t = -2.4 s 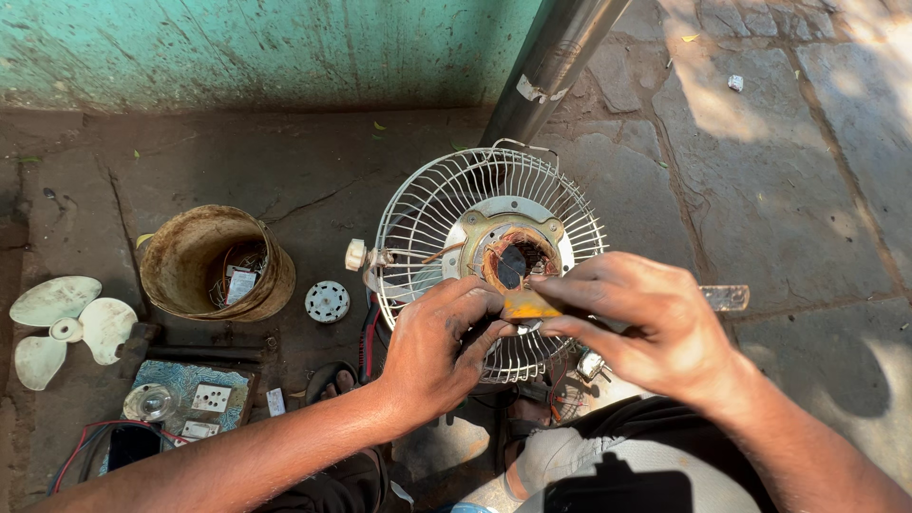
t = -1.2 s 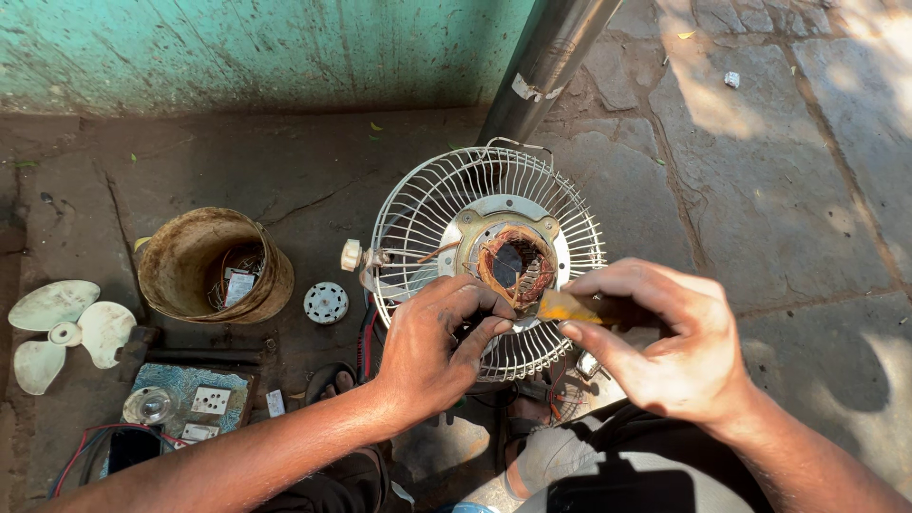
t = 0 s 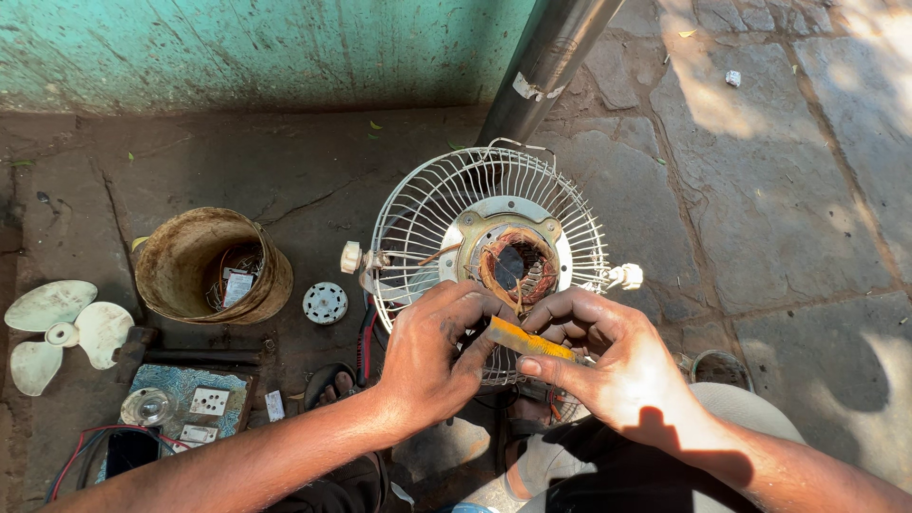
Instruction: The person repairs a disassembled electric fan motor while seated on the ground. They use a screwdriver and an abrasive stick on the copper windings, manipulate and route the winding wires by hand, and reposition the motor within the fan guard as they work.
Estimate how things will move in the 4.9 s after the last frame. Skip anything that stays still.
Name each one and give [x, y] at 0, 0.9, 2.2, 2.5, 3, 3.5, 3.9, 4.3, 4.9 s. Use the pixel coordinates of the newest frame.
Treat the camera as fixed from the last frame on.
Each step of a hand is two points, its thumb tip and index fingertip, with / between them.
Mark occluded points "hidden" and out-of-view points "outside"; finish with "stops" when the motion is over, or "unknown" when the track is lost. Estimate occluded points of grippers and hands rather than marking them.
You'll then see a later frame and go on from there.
hacksaw blade scraper with yellow tip: [533, 343] [543, 291] [607, 209] [601, 212] [574, 191] [595, 253] [569, 192] stops
left hand: [495, 336]/[505, 320] [506, 330]/[504, 323] [489, 331]/[484, 320] [482, 329]/[479, 311] [484, 325]/[480, 314] [495, 331]/[493, 316] [496, 335]/[495, 320] [493, 330]/[490, 313] [501, 334]/[499, 319]
right hand: [528, 373]/[530, 334] [566, 302]/[558, 272] [589, 223]/[602, 176] [562, 196]/[589, 180] [559, 202]/[583, 193] [570, 188]/[590, 156] [536, 249]/[525, 216] [553, 273]/[546, 254] [560, 271]/[553, 245]

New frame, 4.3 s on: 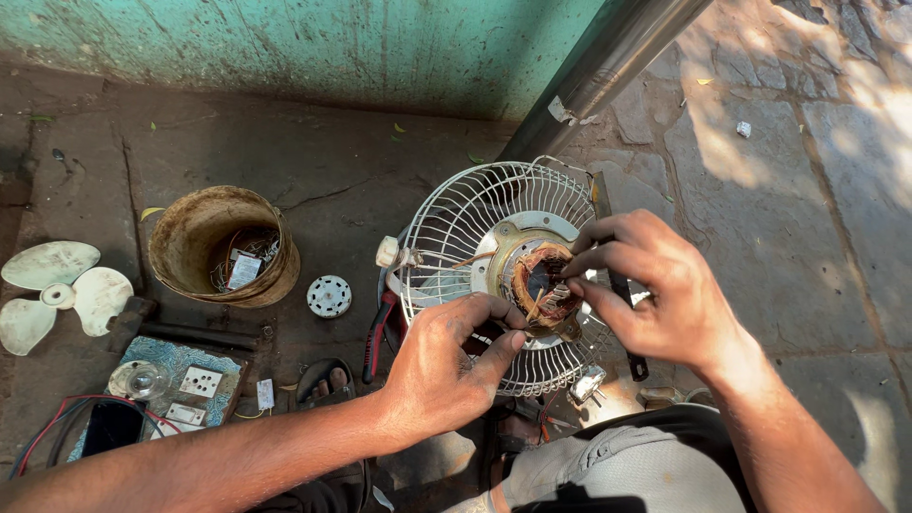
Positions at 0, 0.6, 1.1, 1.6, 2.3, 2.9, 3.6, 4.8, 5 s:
hacksaw blade scraper with yellow tip: [617, 278] [617, 278] [617, 278] [617, 278] [617, 278] [617, 278] [617, 278] [641, 262] [648, 207]
left hand: [517, 341]/[515, 324] [526, 346]/[525, 330] [525, 346]/[523, 328] [526, 346]/[524, 331] [526, 343]/[527, 330] [524, 346]/[520, 329] [516, 328]/[521, 299] [518, 277]/[520, 270] [517, 276]/[522, 272]
right hand: [581, 292]/[577, 273] [587, 292]/[584, 265] [613, 311]/[580, 271] [590, 312]/[559, 266] [587, 299]/[582, 262] [582, 301]/[583, 275] [568, 316]/[570, 292] [637, 216]/[640, 213] [655, 211]/[647, 192]

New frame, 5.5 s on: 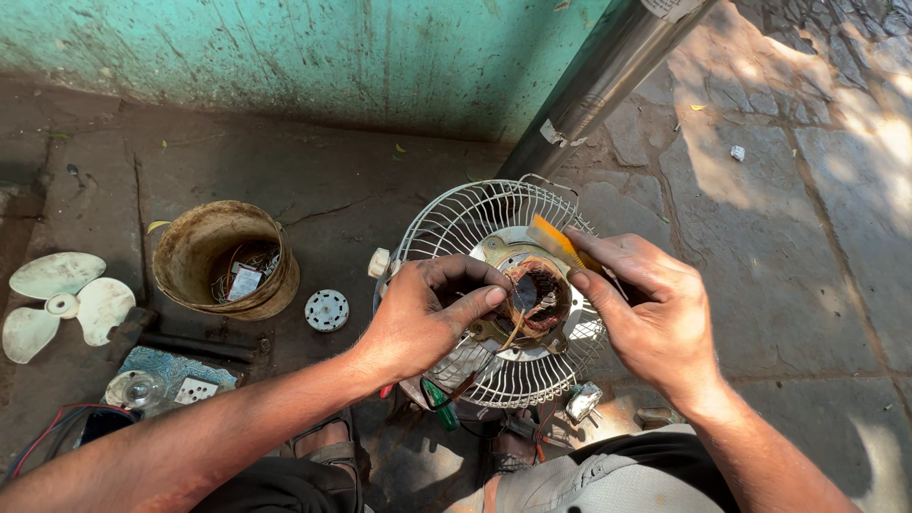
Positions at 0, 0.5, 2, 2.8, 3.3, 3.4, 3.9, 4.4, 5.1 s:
hacksaw blade scraper with yellow tip: [573, 254] [520, 281] [526, 312] [574, 312] [537, 327] [537, 328] [572, 294] [578, 259] [563, 268]
left hand: [498, 295]/[504, 290] [510, 312]/[517, 294] [488, 312]/[506, 300] [508, 306]/[508, 303] [511, 318]/[512, 309] [509, 318]/[510, 312] [514, 323]/[516, 317] [514, 329]/[513, 314] [491, 327]/[511, 311]
right hand: [574, 278]/[573, 235] [530, 311]/[518, 254] [535, 339]/[526, 295] [586, 335]/[575, 295] [554, 344]/[537, 306] [558, 343]/[542, 308] [583, 297]/[574, 279] [566, 293]/[534, 255] [536, 344]/[512, 307]

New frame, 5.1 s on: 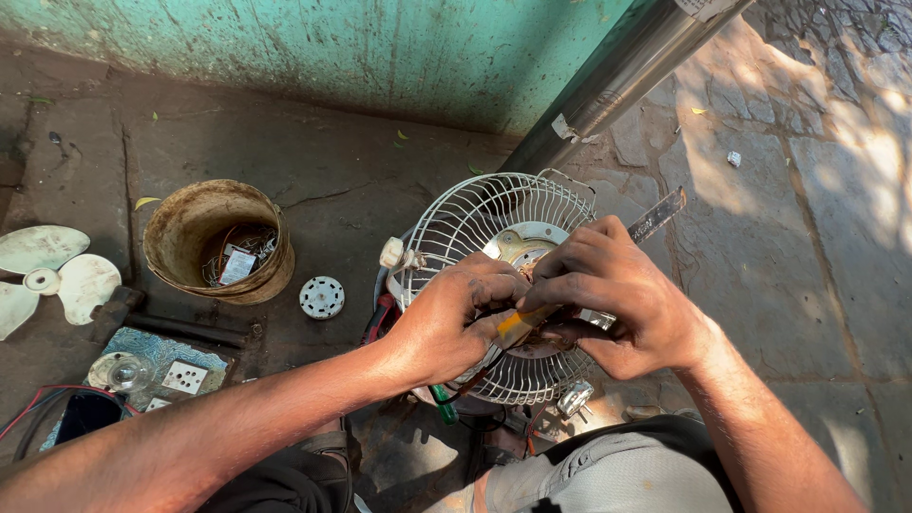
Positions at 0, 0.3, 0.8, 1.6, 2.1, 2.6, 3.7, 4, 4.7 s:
hacksaw blade scraper with yellow tip: [587, 268] [589, 268] [646, 270] [551, 323] [551, 317] [614, 275] [563, 301] [628, 277] [607, 279]
left hand: [503, 323]/[524, 307] [514, 323]/[525, 312] [524, 315]/[526, 312] [522, 313]/[521, 304] [520, 317]/[519, 310] [524, 314]/[522, 310] [521, 319]/[523, 306] stops
right hand: [552, 343]/[531, 305] [549, 351]/[531, 319] [624, 291]/[632, 250] [556, 355]/[562, 303] [559, 343]/[556, 309] [611, 281]/[606, 257] [555, 322]/[548, 281] [608, 297]/[606, 254] [571, 352]/[522, 317]

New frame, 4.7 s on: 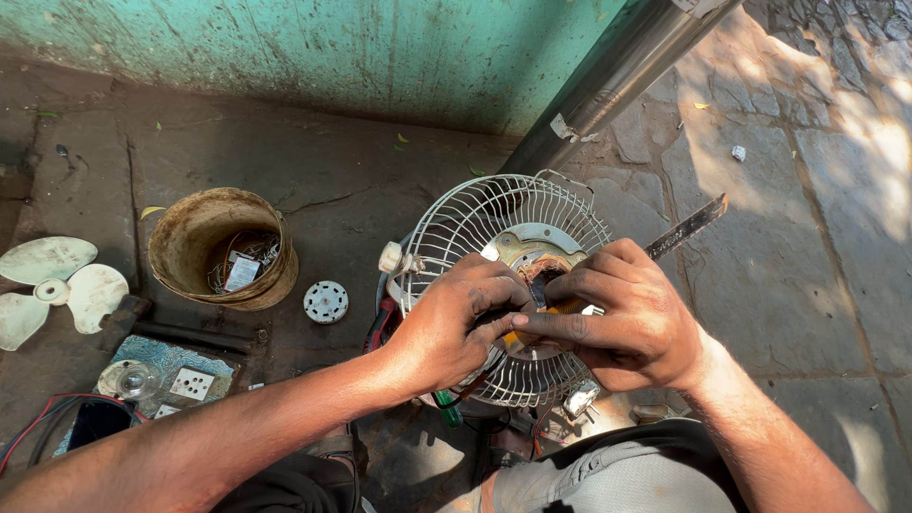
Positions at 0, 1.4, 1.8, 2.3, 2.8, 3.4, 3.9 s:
hacksaw blade scraper with yellow tip: [606, 279] [620, 333] [558, 335] [549, 318] [625, 291] [558, 315] [572, 312]
right hand: [572, 354]/[521, 320] [603, 357]/[596, 299] [564, 361]/[558, 319] [549, 341]/[545, 301] [621, 315]/[614, 276] [558, 334]/[540, 296] [569, 327]/[551, 294]

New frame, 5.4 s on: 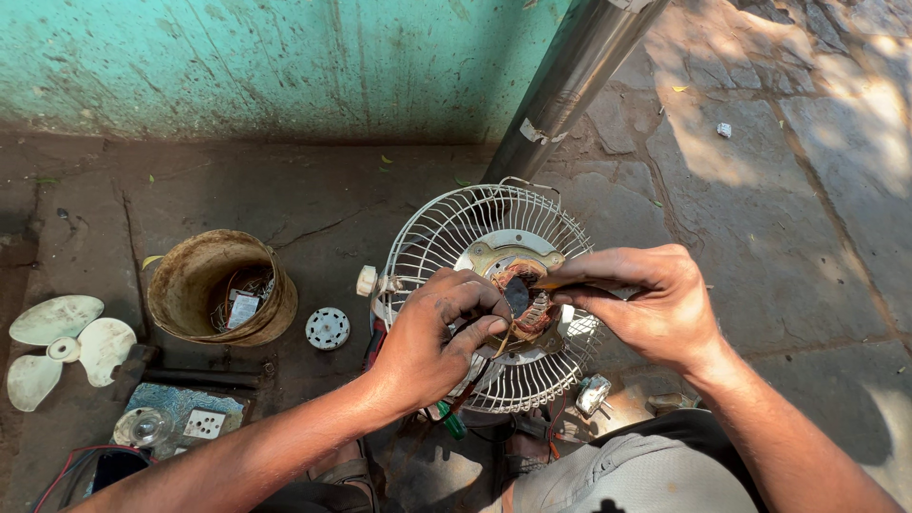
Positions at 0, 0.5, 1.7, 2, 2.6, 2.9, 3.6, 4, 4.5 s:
hacksaw blade scraper with yellow tip: [577, 282] [583, 291] [656, 248] [700, 247] [569, 282] [540, 295] [604, 290] [542, 322] [533, 319]
right hand: [576, 304]/[563, 269] [536, 349]/[524, 317] [592, 240]/[602, 203] [620, 208]/[629, 186] [554, 301]/[543, 264] [526, 325]/[517, 277] [585, 313]/[579, 276] [542, 344]/[526, 296] [537, 340]/[522, 303]

